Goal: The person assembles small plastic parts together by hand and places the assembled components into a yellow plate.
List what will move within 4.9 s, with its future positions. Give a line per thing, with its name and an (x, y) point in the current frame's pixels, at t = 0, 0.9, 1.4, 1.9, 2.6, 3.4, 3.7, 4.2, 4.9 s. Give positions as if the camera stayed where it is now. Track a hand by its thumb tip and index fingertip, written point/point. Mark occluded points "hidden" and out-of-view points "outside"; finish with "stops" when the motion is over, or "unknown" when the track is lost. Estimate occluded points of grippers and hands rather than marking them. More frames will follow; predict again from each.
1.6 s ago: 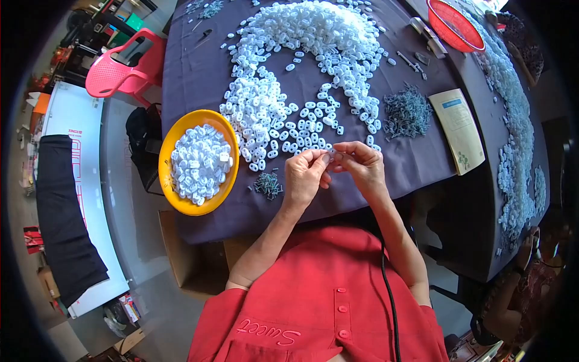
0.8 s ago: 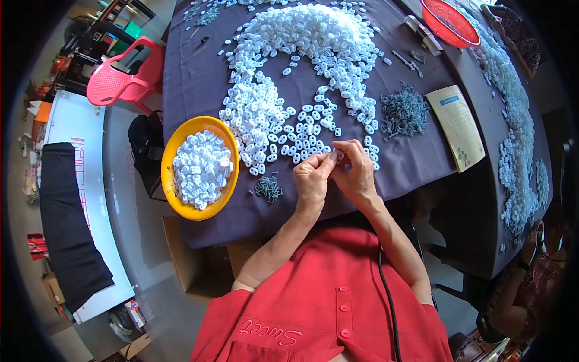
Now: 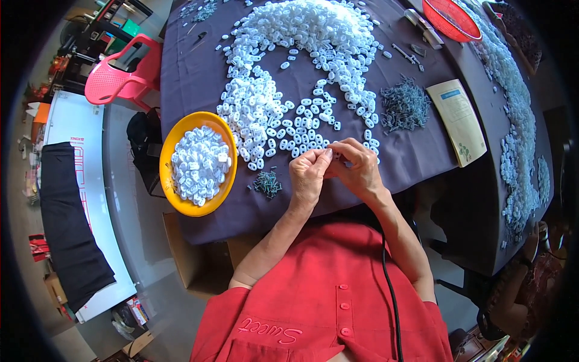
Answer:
small white plastic buckle: (332, 153) (322, 152) (203, 158) hidden hidden hidden hidden hidden hidden
small white plastic buckle: hidden hidden hidden hidden hidden (344, 141) (341, 142) (342, 147) (341, 155)
left hand: (328, 150)/(335, 154) (311, 147)/(318, 149) (202, 156)/(205, 164) (305, 132)/(303, 131) (337, 130)/(333, 127) (344, 140)/(345, 138) (339, 141)/(343, 141) (342, 144)/(343, 145) (340, 155)/(341, 156)
right hand: (333, 158)/(332, 147) (337, 153)/(334, 140) (387, 134)/(387, 133) (392, 131)/(393, 131) (391, 132)/(392, 130) (350, 137)/(350, 136) (349, 140)/(347, 138) (354, 143)/(349, 134) (351, 154)/(349, 142)

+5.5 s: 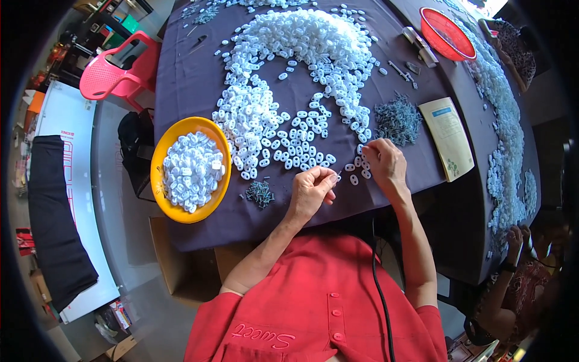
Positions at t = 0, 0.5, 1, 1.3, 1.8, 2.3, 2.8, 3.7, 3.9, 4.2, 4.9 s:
small white plastic buckle: (337, 177) (333, 173) (332, 169) (331, 167) (330, 162) (333, 165) (327, 165) (322, 172) stops
left hand: (335, 175)/(336, 179) (330, 171)/(332, 174) (327, 170)/(330, 171) (328, 169)/(331, 171) (327, 159)/(331, 162) (330, 161)/(334, 165) (322, 161)/(329, 166) (315, 168)/(321, 173) stops
right hand: (367, 149)/(371, 148) (349, 154)/(350, 149) (339, 162)/(336, 157) (337, 165)/(333, 158) (331, 171)/(331, 155) (329, 172)/(330, 154) (323, 174)/(326, 158) (319, 179)/(321, 167) stops

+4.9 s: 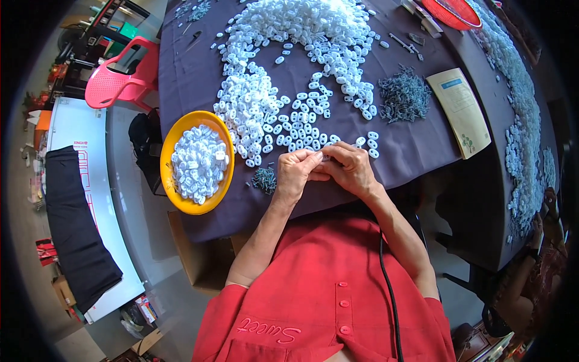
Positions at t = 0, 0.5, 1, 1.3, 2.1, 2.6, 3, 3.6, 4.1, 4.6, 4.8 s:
small white plastic buckle: (325, 157) (323, 156) (282, 144) (242, 146) (212, 160) (218, 161) (222, 161) stops
left hand: (318, 153)/(325, 157) (316, 152)/(322, 156) (270, 142)/(278, 145) (232, 149)/(239, 148) (206, 160)/(211, 161) (210, 161)/(213, 159) (217, 163)/(217, 156) (224, 164)/(221, 155) (221, 165)/(219, 157) (218, 168)/(217, 161) (222, 165)/(223, 161)
right hand: (323, 162)/(324, 153) (321, 162)/(323, 149) (345, 139)/(342, 129) (400, 123)/(398, 119) (400, 116)/(401, 116) (400, 118)/(398, 117) (400, 120)/(397, 117) (400, 121)/(397, 119) (401, 122)/(398, 117) (406, 123)/(402, 120) (399, 122)/(396, 117)

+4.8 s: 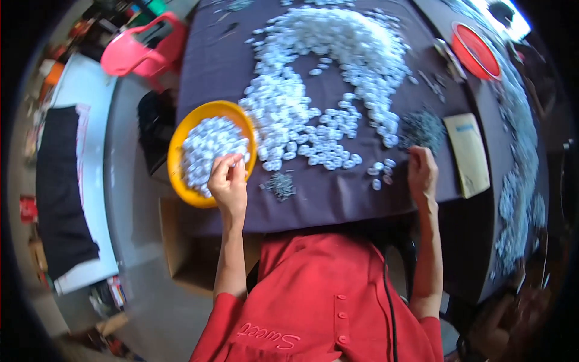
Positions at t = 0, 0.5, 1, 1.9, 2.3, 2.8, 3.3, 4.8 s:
small white plastic buckle: hidden hidden hidden hidden hidden hidden (371, 153) (362, 177)
left hand: (242, 161)/(243, 157) (355, 163)/(357, 160) (398, 165)/(399, 164) (398, 153)/(398, 160) (392, 157)/(395, 163) (353, 139)/(350, 137) (368, 155)/(365, 151) (360, 174)/(362, 172)
right hand: (416, 156)/(414, 151) (411, 162)/(414, 155) (403, 167)/(408, 157) (411, 159)/(414, 153) (398, 163)/(397, 156) (400, 159)/(399, 157) (397, 160)/(395, 158) (369, 174)/(366, 176)

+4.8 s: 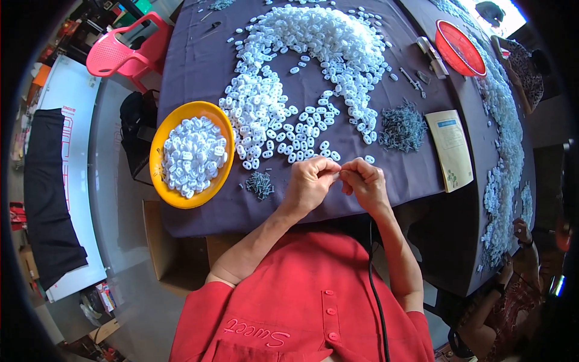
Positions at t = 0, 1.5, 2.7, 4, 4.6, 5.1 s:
small white plastic buckle: (338, 174) (339, 171) (328, 157) (335, 164) (334, 157) (336, 162)
left hand: (337, 171)/(339, 168) (339, 170)/(339, 164) (324, 156)/(325, 148) (333, 161)/(332, 157) stops
right hand: (346, 170)/(343, 172) (371, 159)/(373, 155) (343, 162)/(340, 150) (342, 161)/(340, 153) (340, 165)/(338, 152) (336, 170)/(336, 154)

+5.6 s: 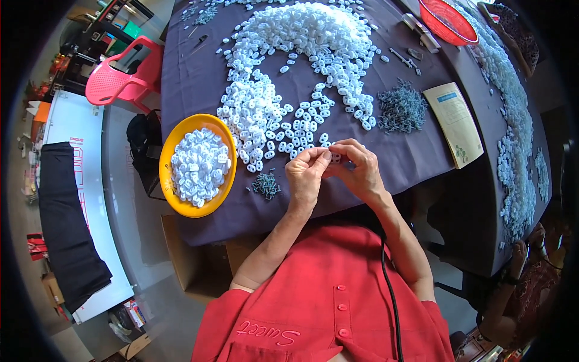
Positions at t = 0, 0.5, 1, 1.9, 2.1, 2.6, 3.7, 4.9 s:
left hand: (328, 152)/(331, 151) (328, 153)/(330, 151) (327, 154)/(330, 151) (328, 154)/(330, 152) (326, 153)/(327, 151) (320, 153)/(321, 150) (315, 151)/(315, 149) (316, 149)/(317, 149)
right hand: (332, 163)/(333, 149) (333, 163)/(332, 151) (332, 164)/(332, 152) (334, 161)/(334, 152) (333, 162)/(333, 149) (350, 150)/(349, 137) (327, 164)/(325, 147) (324, 161)/(326, 148)

